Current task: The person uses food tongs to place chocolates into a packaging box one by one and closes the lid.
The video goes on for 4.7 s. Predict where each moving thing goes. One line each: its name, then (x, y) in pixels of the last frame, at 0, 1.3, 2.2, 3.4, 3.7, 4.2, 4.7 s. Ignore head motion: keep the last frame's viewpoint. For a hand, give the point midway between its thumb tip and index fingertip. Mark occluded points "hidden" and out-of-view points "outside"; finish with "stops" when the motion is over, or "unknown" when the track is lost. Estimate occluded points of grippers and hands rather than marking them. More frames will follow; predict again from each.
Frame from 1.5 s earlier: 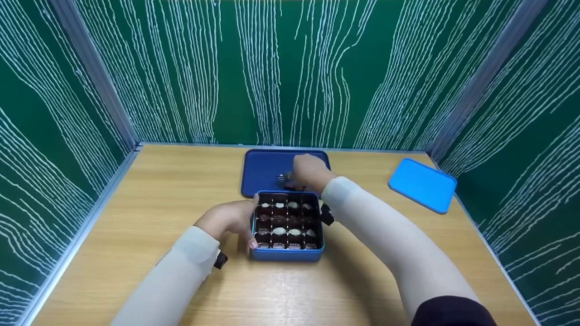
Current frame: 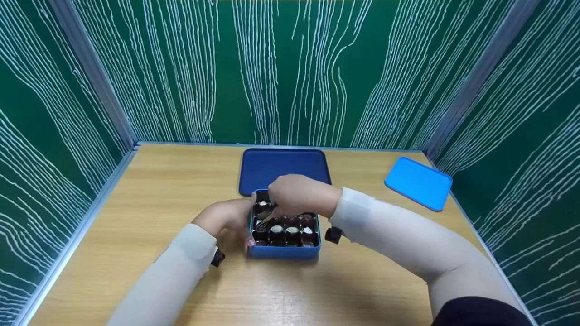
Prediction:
metal food tongs: (266, 213) (308, 170) (316, 175) (321, 177) (321, 177) (323, 175) (319, 225)
brown chocolate: hidden hidden (306, 187) (306, 187) (312, 185) (314, 182) (309, 237)
right hand: (290, 212) (330, 172) (335, 170) (339, 174) (339, 175) (344, 178) (343, 220)

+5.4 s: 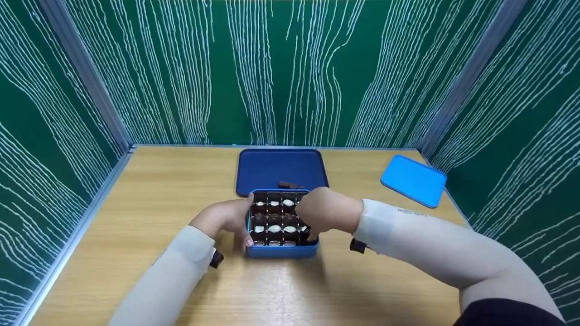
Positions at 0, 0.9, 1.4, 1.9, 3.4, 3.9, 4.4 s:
metal food tongs: (309, 234) (318, 178) (314, 180) (319, 175) (301, 226) (295, 233) (294, 234)
brown chocolate: hidden (304, 186) (304, 186) (308, 183) (291, 237) hidden hidden
right hand: (327, 232) (337, 177) (332, 176) (337, 172) (321, 219) (311, 232) (311, 232)

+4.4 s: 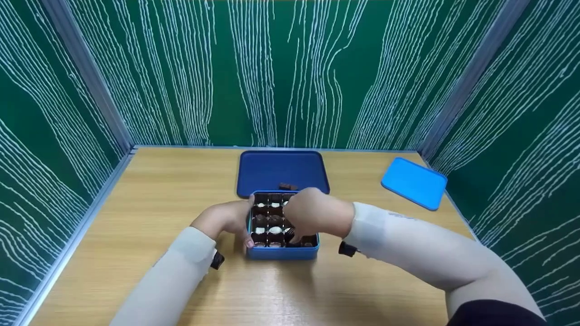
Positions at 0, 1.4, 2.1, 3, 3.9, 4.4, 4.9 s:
metal food tongs: (295, 235) (311, 180) (310, 179) (285, 229) (276, 236) (294, 177) (296, 180)
brown chocolate: (294, 187) (300, 187) (301, 186) (276, 238) (276, 242) stops
right hand: (312, 234) (328, 175) (327, 176) (309, 225) (293, 232) (313, 182) (316, 179)

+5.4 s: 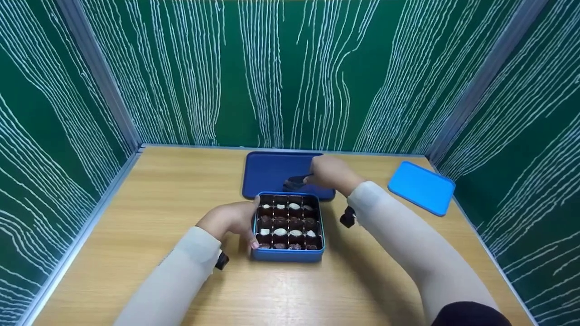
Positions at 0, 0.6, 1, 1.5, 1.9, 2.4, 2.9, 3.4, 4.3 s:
metal food tongs: (300, 181) (284, 218) (271, 229) (263, 234) (266, 237) (297, 206) (337, 165) (358, 175) (358, 185)
brown chocolate: (289, 186) (270, 224) (263, 237) (263, 240) (264, 243) stops
left hand: (272, 217) (271, 216) (271, 217) (276, 236) (275, 225) (270, 217) stops
right hand: (322, 182) (311, 216) (293, 226) (277, 229) (278, 227) (319, 206) (352, 171) (374, 179) (382, 182)

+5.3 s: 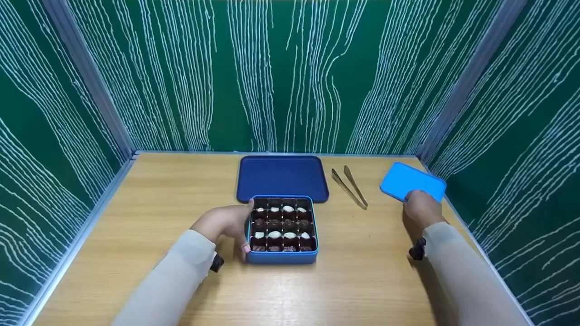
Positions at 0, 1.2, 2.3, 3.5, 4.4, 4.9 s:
light blue box lid: (413, 184) (329, 170) (296, 176) (284, 221) stops
left hand: (264, 220) (288, 176) (273, 174) (266, 209) (272, 220) (272, 222)
right hand: (416, 202) (353, 188) (339, 171) (322, 206) (312, 217) (312, 221)

